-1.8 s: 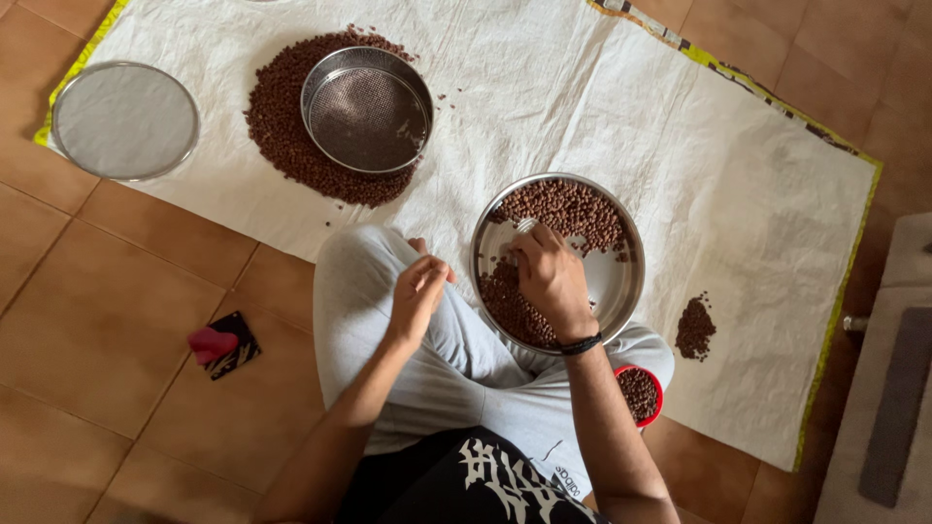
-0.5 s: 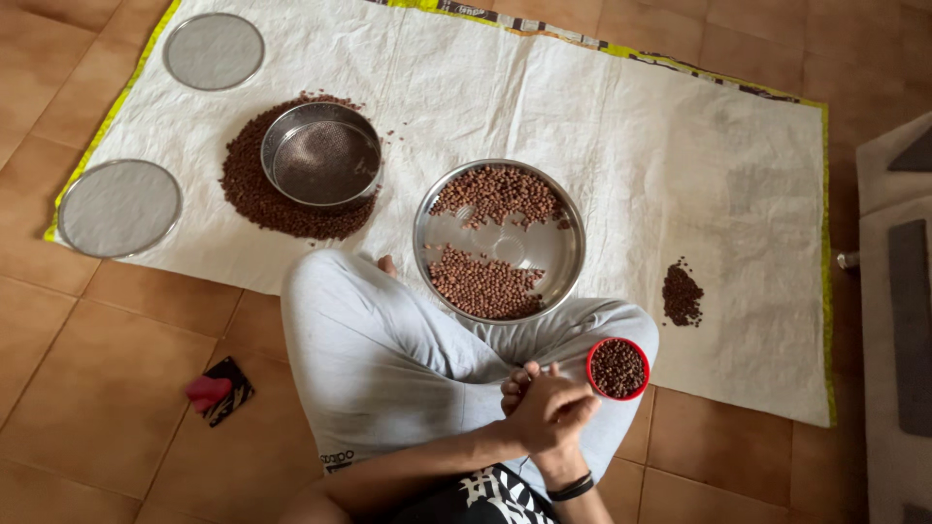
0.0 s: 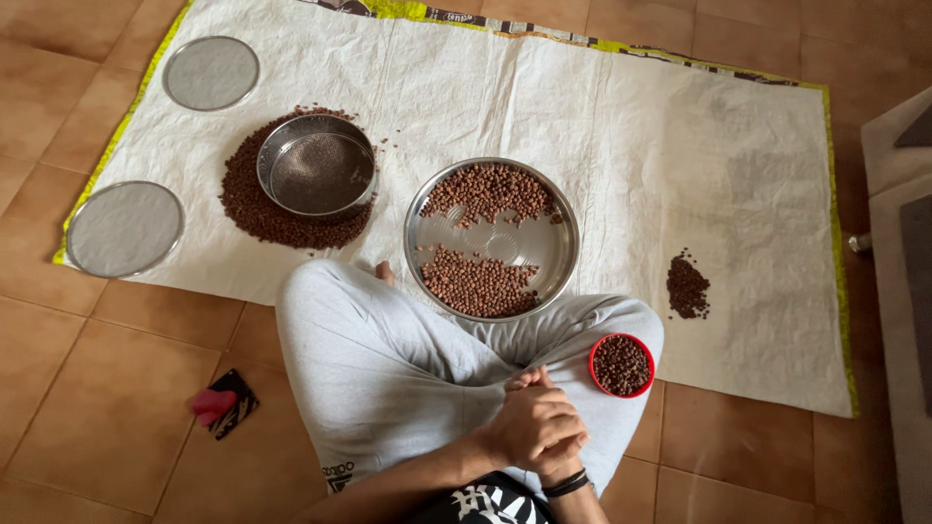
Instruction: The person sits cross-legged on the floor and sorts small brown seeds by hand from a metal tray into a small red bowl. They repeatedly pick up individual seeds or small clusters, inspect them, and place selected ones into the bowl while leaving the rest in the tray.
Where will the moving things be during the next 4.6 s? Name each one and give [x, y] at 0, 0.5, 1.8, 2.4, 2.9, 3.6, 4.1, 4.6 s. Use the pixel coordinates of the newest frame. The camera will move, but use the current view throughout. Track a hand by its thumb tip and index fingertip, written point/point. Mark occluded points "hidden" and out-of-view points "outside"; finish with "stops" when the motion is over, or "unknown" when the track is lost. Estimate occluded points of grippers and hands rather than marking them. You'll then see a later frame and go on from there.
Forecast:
round steel tray: [491, 239] [491, 239] [491, 239] [496, 224] [498, 228] [500, 229] [477, 222] [477, 222]
left hand: [588, 440]/[579, 435] [443, 229]/[456, 229] [479, 380]/[482, 383] [438, 302]/[440, 303] [455, 306]/[454, 300] [457, 296]/[458, 294] [478, 367]/[480, 362] [519, 375]/[525, 363]
right hand: [548, 370]/[538, 385] [632, 342]/[630, 358] [486, 384]/[487, 372] [606, 348]/[598, 343] [491, 362]/[481, 356] [488, 355]/[481, 351] [492, 366]/[488, 351] [567, 363]/[560, 349]

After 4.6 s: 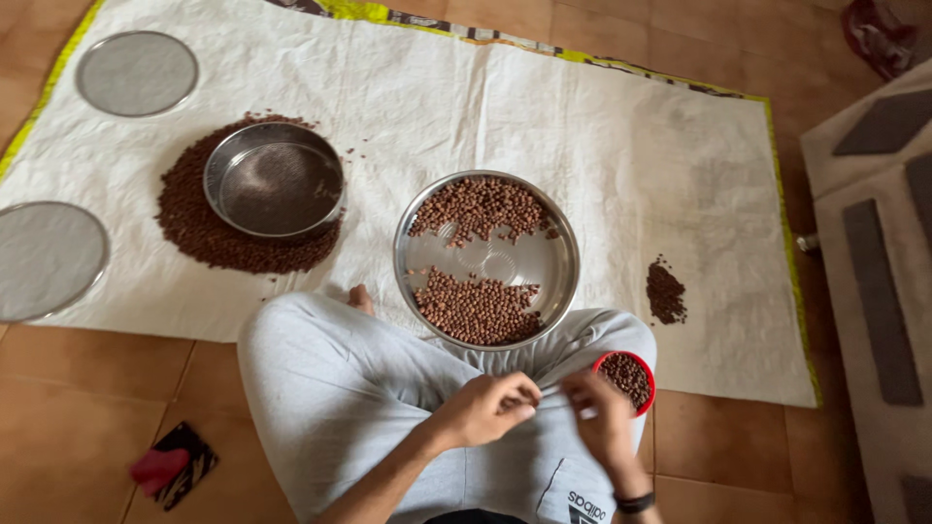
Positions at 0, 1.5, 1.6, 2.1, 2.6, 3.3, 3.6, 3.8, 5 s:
left hand: [530, 414]/[533, 399] [443, 248]/[451, 248] [449, 242]/[454, 238] [478, 191]/[480, 190] [429, 229]/[437, 225] [441, 234]/[445, 232] [446, 234]/[452, 225] [446, 218]/[457, 211] [453, 194]/[454, 193]
right hand: [572, 396]/[565, 381] [507, 272]/[484, 266] [520, 275]/[490, 264] [507, 292]/[471, 283] [476, 244]/[454, 218] [465, 236]/[466, 219] [467, 234]/[472, 221] [497, 220]/[495, 213] [461, 239]/[461, 229]

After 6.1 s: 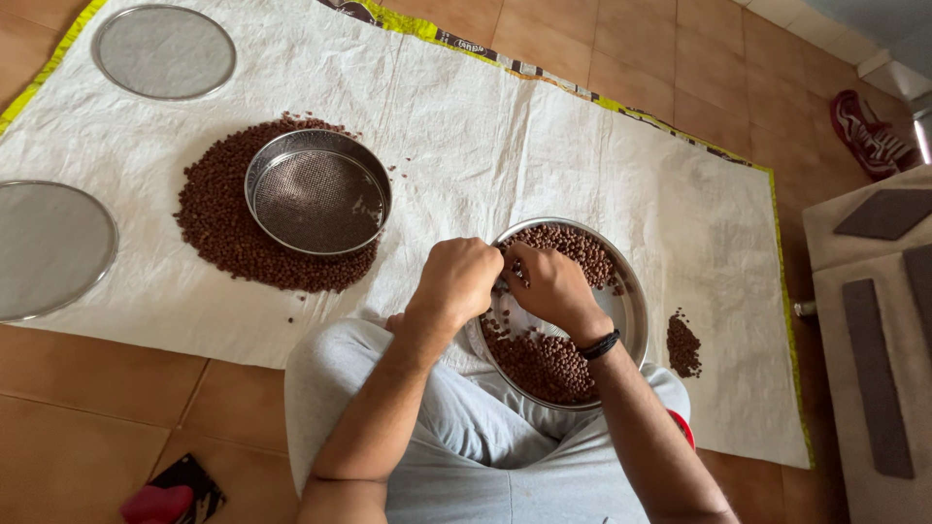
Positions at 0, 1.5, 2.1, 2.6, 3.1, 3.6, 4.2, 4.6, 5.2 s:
left hand: [469, 281]/[473, 277] [485, 206]/[489, 226] [503, 248]/[503, 251] [492, 248]/[498, 256] [491, 261]/[497, 256] [475, 196]/[485, 215] [496, 247]/[503, 249] [495, 254]/[502, 258] [482, 210]/[486, 224]
right hand: [506, 274]/[514, 259] [543, 300]/[542, 293] [538, 286]/[533, 276] [557, 289]/[548, 273] [524, 272]/[528, 267] [557, 256]/[547, 254] [551, 273]/[543, 261] [546, 273]/[538, 266] [538, 271]/[539, 268]

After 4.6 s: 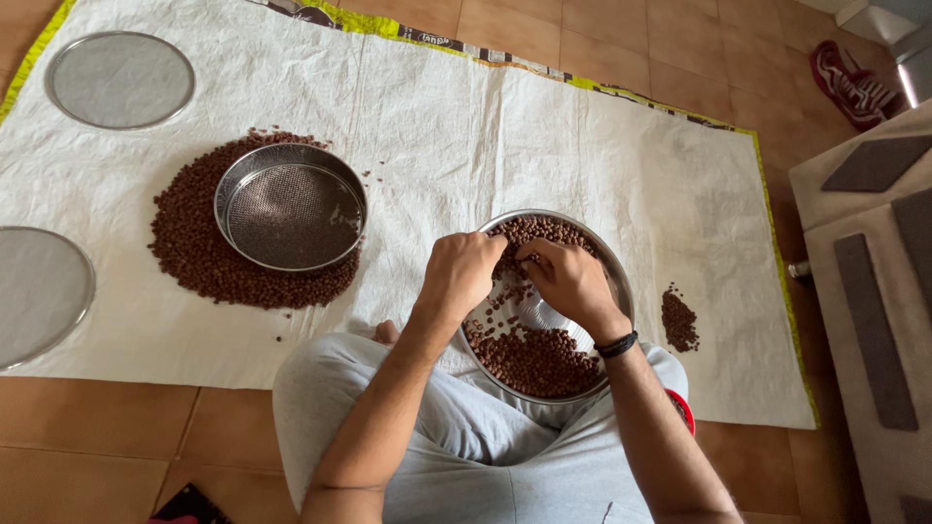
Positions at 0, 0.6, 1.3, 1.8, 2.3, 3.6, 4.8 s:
left hand: [478, 248]/[485, 252] [456, 208]/[461, 222] [477, 241]/[482, 238] [480, 240]/[484, 245] [498, 241]/[494, 246] [472, 241]/[481, 247] [516, 254]/[510, 250]
right hand: [530, 263]/[521, 257] [521, 263]/[521, 259] [519, 257]/[513, 250] [515, 261]/[516, 260] [559, 246]/[555, 253] [569, 242]/[555, 243] [542, 255]/[539, 247]

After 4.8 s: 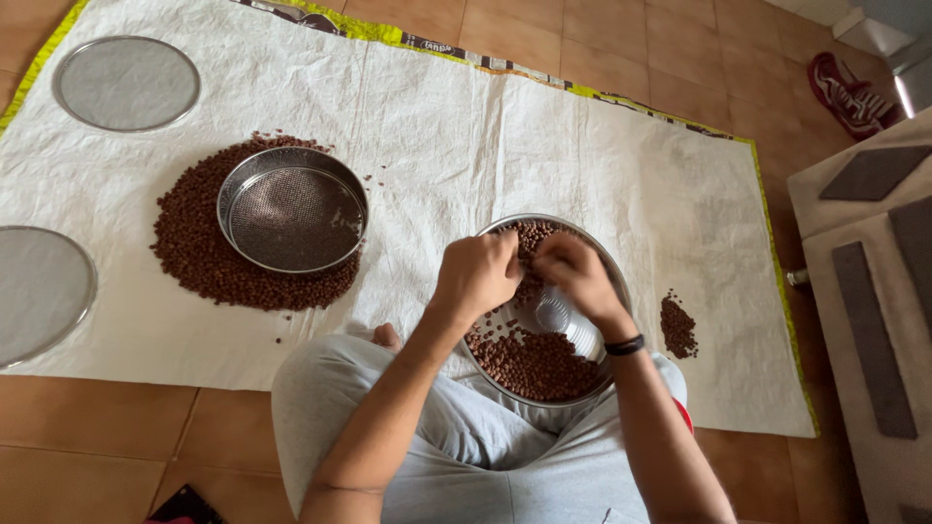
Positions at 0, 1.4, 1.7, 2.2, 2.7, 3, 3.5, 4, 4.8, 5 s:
left hand: [515, 261]/[509, 257] [452, 217]/[461, 221] [518, 235]/[522, 240] [514, 268]/[517, 267] [508, 267]/[513, 266] [507, 268]/[509, 265] [501, 266]/[510, 267] [507, 256]/[509, 257] [545, 249]/[546, 256] [554, 256]/[563, 284]
right hand: [541, 262]/[537, 254] [556, 278]/[552, 267] [538, 275]/[537, 269] [538, 281]/[541, 276] [537, 282]/[538, 277] [580, 264]/[569, 262] [542, 279]/[542, 274] [539, 270]/[537, 264] [614, 288]/[598, 293] [612, 269]/[594, 263]

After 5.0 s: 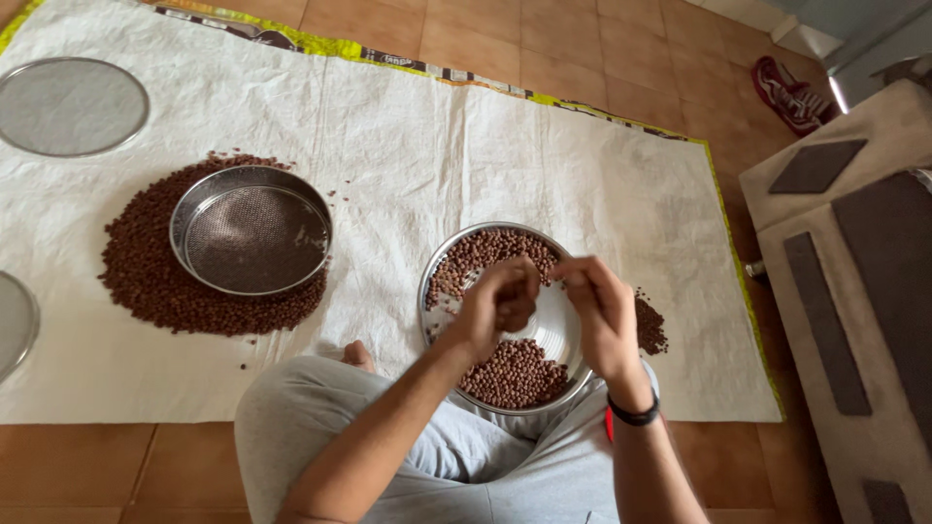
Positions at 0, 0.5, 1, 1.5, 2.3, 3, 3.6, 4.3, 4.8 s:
left hand: [517, 267]/[528, 295] [498, 246]/[520, 290] [391, 211]/[409, 236] [389, 213]/[404, 238] [482, 244]/[499, 277] [425, 212]/[448, 246] [405, 207]/[427, 238] [272, 200]/[308, 229] [480, 247]/[505, 295]
right hand: [573, 277]/[556, 272] [557, 269]/[554, 258] [560, 308]/[545, 284] [533, 287]/[531, 284] [545, 277]/[542, 274] [522, 279]/[516, 273] [507, 289]/[505, 278] [508, 289]/[504, 288] [526, 291]/[528, 278]

